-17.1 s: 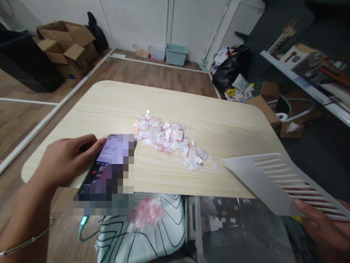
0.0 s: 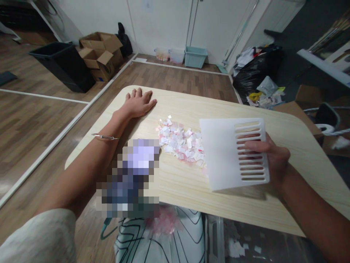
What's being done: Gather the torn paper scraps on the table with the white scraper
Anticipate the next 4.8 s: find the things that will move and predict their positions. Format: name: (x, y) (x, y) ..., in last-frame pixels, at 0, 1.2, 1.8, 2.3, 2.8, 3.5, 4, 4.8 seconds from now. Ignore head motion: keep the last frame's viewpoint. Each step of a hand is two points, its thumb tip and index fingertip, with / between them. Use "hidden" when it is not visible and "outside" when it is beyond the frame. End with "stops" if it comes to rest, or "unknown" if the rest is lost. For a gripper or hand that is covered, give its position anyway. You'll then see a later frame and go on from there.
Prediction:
white slotted scraper: (234, 153) hidden (232, 172) (203, 182) (198, 194) (193, 208) (198, 186) (226, 149)
pile of torn paper scraps: (185, 143) (185, 143) (185, 143) (185, 143) (185, 143) (185, 143) (191, 143) (177, 137)

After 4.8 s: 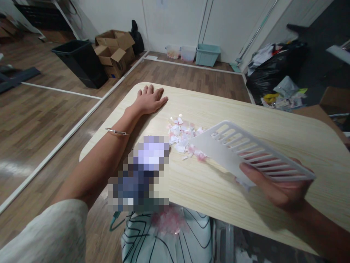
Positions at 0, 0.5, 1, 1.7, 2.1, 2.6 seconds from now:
white slotted scraper: (243, 153) (238, 162) (241, 168) (254, 159) (232, 176) (224, 192)
right hand: (239, 161)/(237, 167) (236, 169)/(232, 172) (238, 173)/(236, 171) (249, 162)/(254, 162) (234, 180)/(232, 177) (233, 197)/(231, 195)

